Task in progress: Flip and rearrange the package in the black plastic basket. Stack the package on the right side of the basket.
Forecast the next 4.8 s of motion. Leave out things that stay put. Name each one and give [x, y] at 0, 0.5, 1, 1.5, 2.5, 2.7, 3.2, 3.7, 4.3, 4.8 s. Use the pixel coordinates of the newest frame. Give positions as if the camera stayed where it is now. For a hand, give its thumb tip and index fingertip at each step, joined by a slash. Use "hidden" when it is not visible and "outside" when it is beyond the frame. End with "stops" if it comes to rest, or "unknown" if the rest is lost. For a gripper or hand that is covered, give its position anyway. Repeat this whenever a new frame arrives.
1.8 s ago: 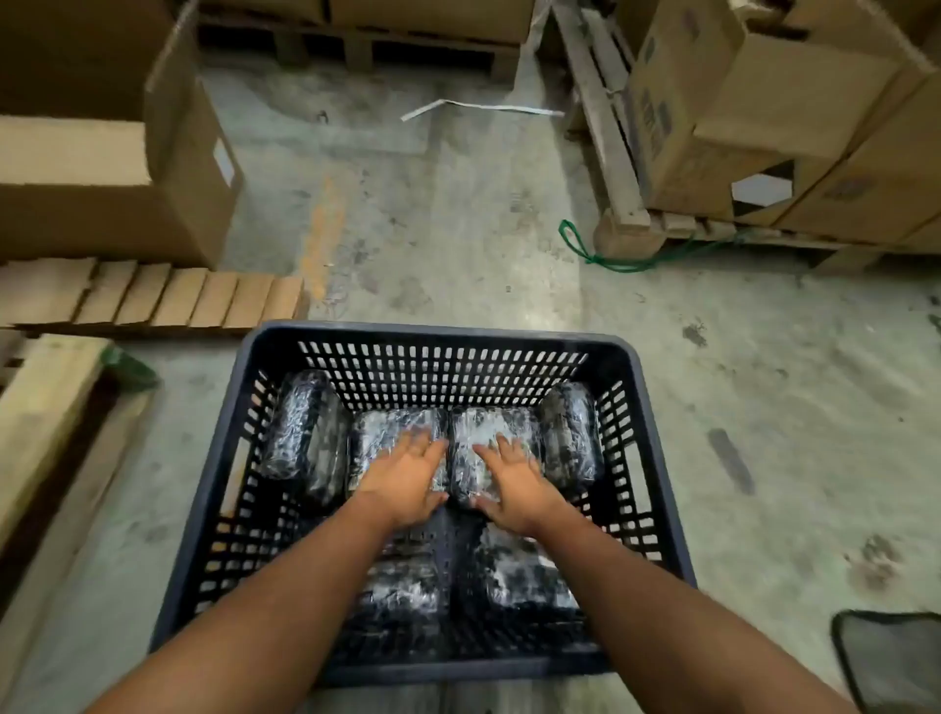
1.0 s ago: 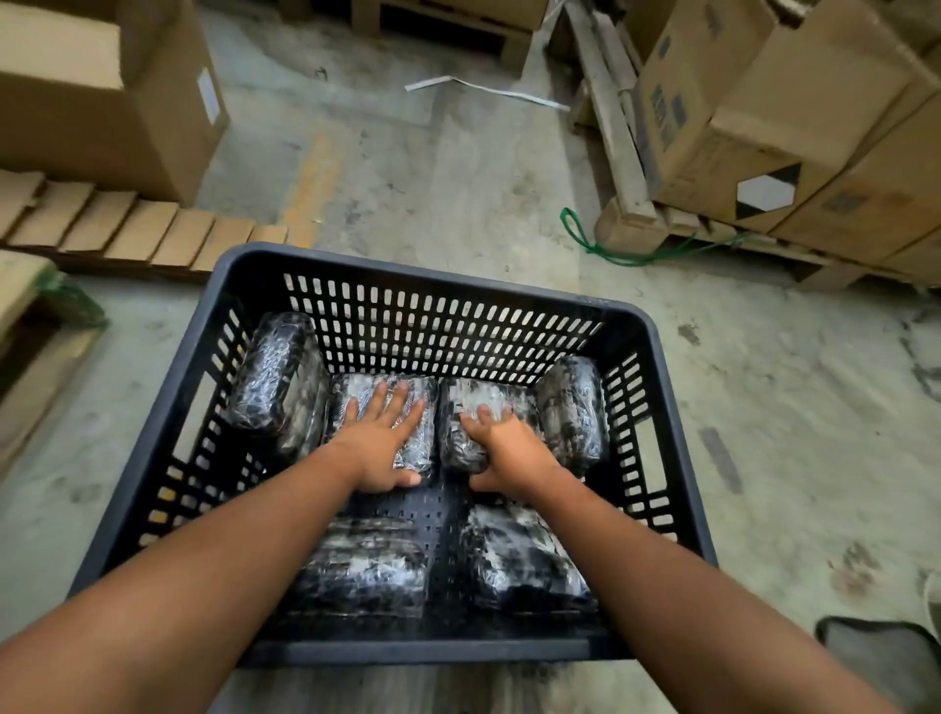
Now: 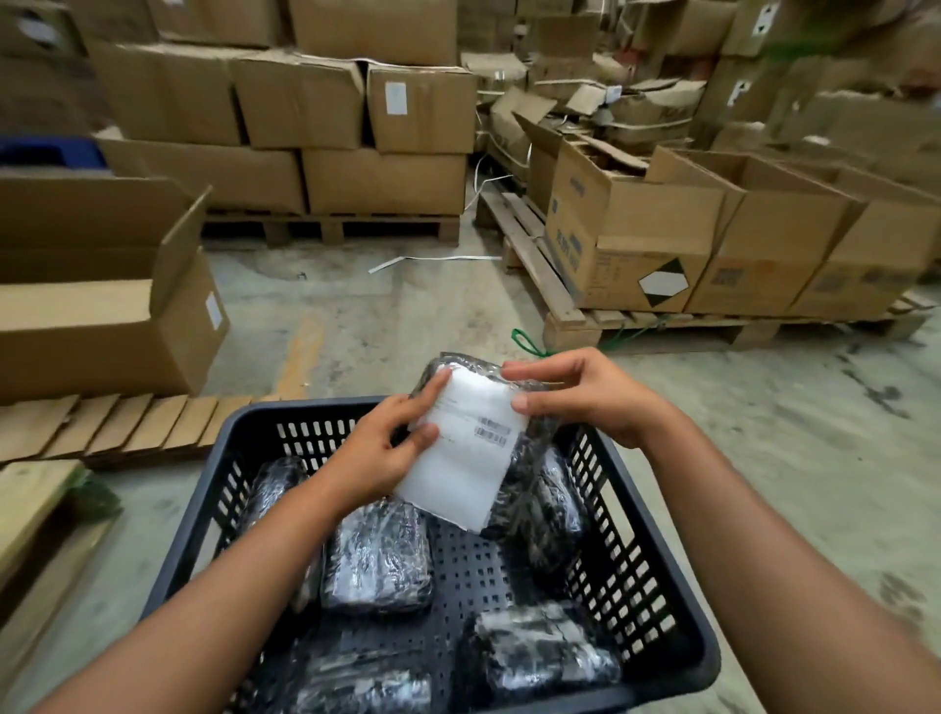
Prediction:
black plastic-wrapped package with white label: [473, 445] [466, 509] [469, 526] [465, 530] [472, 584] stops
black plastic-wrapped package with white label: [556, 508] [556, 508] [556, 508] [556, 508] [522, 497] [518, 502] [512, 467] [462, 454] [469, 514] [460, 511]
left hand: [440, 423]/[446, 369] [457, 530]/[434, 456] [473, 552]/[446, 483] [473, 557]/[446, 494] [466, 590]/[455, 499] [469, 592]/[459, 501] [545, 547]/[517, 424] [451, 463]/[442, 382] [467, 583]/[425, 463] [462, 586]/[434, 472]
right hand: [522, 410]/[501, 374] [491, 555]/[483, 449] [496, 577]/[490, 481] [502, 563]/[489, 491] [516, 513]/[554, 457] [513, 510]/[539, 449] [528, 421]/[532, 391] [512, 414]/[514, 382] [508, 520]/[492, 444] [505, 525]/[485, 470]

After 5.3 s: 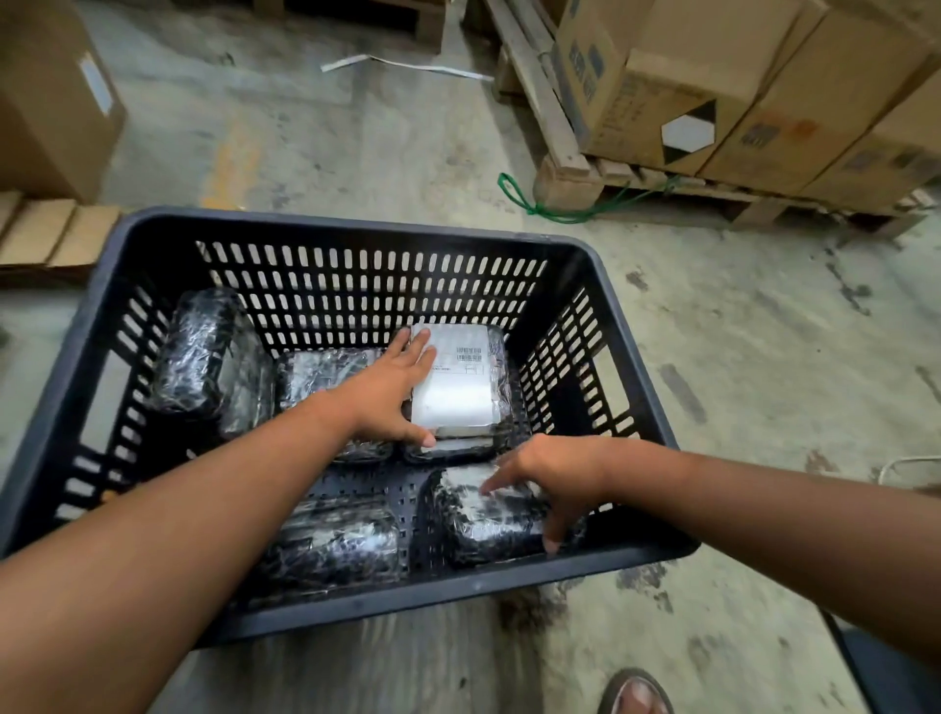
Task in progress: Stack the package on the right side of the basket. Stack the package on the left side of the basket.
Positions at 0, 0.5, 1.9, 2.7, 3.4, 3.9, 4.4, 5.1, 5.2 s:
black plastic-wrapped package with white label: [497, 514] [492, 471] [467, 346] [462, 352] stops
black plastic-wrapped package with white label: [326, 389] [326, 389] [326, 389] [326, 389] [295, 401] [220, 361] [253, 356] [238, 369] [246, 365]
black plastic-wrapped package with white label: [210, 365] [210, 365] [210, 365] [210, 365] [209, 387] [194, 385] [201, 417] stops
left hand: [436, 442]/[431, 338] [420, 450]/[435, 348] [438, 359]/[419, 288] [421, 404]/[402, 276] [213, 416]/[241, 320] [214, 424]/[240, 324] [260, 361]/[277, 262] [267, 320]/[283, 272] [280, 335]/[278, 268]
right hand: [551, 552]/[488, 484] [534, 490]/[472, 423] [475, 417]/[509, 293] [472, 408]/[496, 303] [324, 474]/[296, 384] [312, 395]/[252, 354] [327, 343]/[325, 246] [354, 447]/[342, 290] [359, 439]/[348, 289]

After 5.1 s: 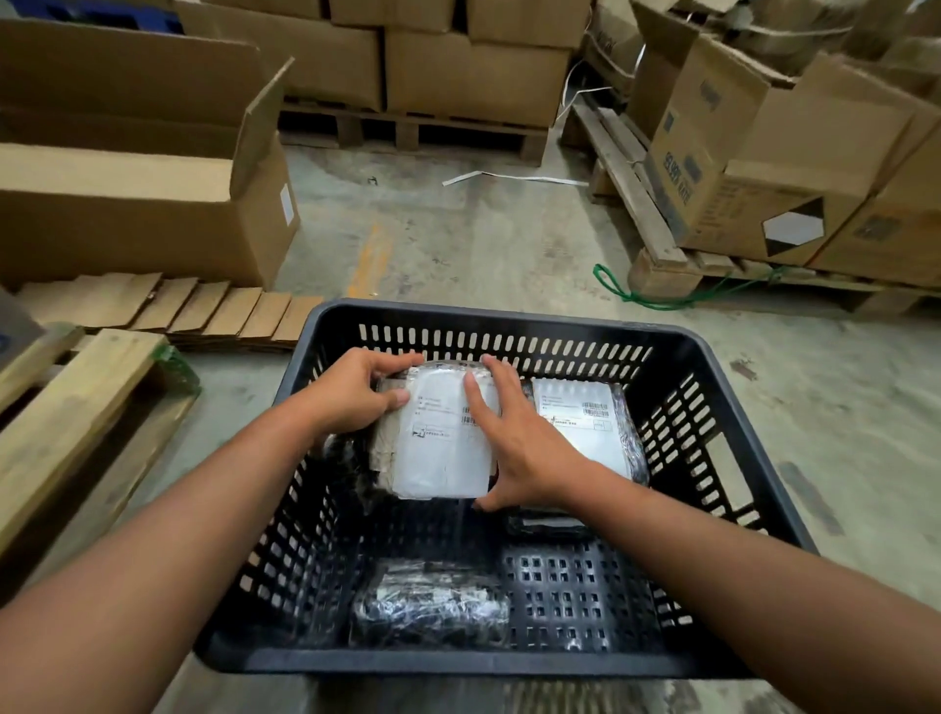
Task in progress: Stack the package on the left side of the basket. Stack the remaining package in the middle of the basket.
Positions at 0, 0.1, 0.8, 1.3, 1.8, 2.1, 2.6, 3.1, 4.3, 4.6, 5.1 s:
black plastic-wrapped package with white label: [435, 431] [438, 429] [440, 453] [442, 453] [426, 478] stops
black plastic-wrapped package with white label: [353, 464] [353, 464] [353, 464] [353, 464] [364, 440] [350, 433] [362, 420] [390, 449] [440, 444] stops
left hand: [408, 390]/[424, 351] [416, 404]/[418, 347] [422, 508]/[418, 430] [419, 498]/[419, 432] [429, 410]/[438, 365] [340, 385]/[326, 318] [321, 394]/[314, 319] [333, 393]/[330, 309] [419, 459]/[418, 390] [420, 519]/[409, 398] [413, 513]/[420, 413]
right hand: [469, 513]/[470, 368] [473, 505]/[474, 368] [466, 524]/[465, 412] [461, 513]/[465, 455] [429, 471]/[436, 443] [356, 443]/[358, 378] [336, 474]/[336, 404] [416, 429]/[403, 384] [448, 505]/[458, 400] [451, 516]/[463, 405] [456, 504]/[453, 410]

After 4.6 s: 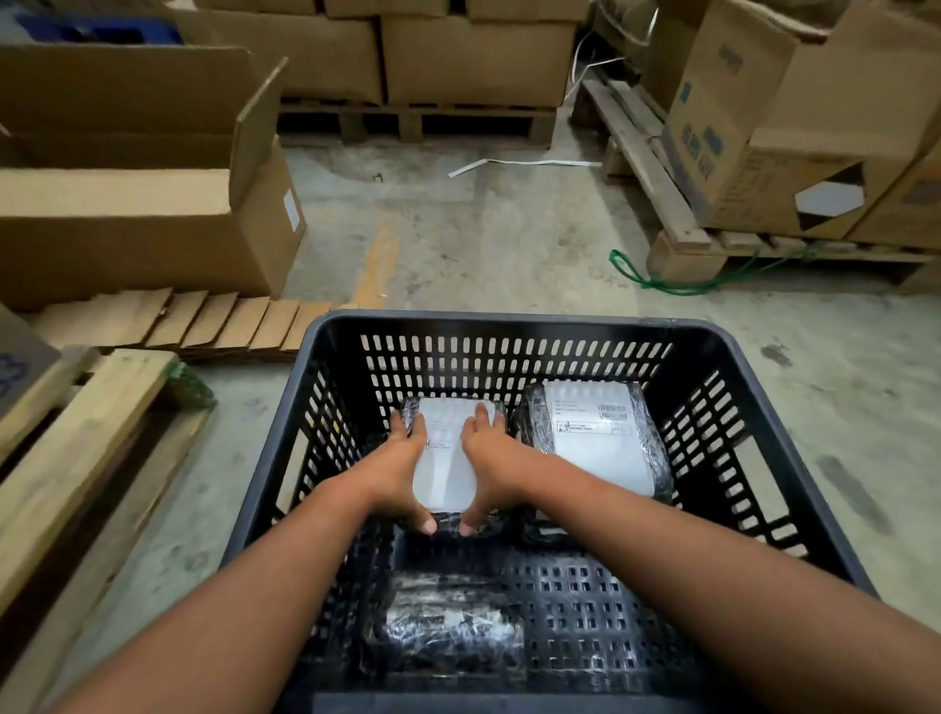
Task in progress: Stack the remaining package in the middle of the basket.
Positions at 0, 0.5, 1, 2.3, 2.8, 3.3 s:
black plastic-wrapped package with white label: [450, 459] [453, 459] [458, 510] stops
black plastic-wrapped package with white label: [445, 624] [445, 624] [444, 627] [473, 424] [451, 438] [457, 435]
left hand: [431, 533]/[417, 406] [424, 528]/[429, 422] [386, 668]/[430, 593] [442, 524]/[429, 364] [427, 514]/[413, 389] [445, 504]/[420, 377]
right hand: [463, 529]/[473, 411] [467, 519]/[462, 418] [502, 662]/[484, 596] [497, 423]/[510, 358] [456, 450]/[474, 385] [462, 467]/[495, 379]

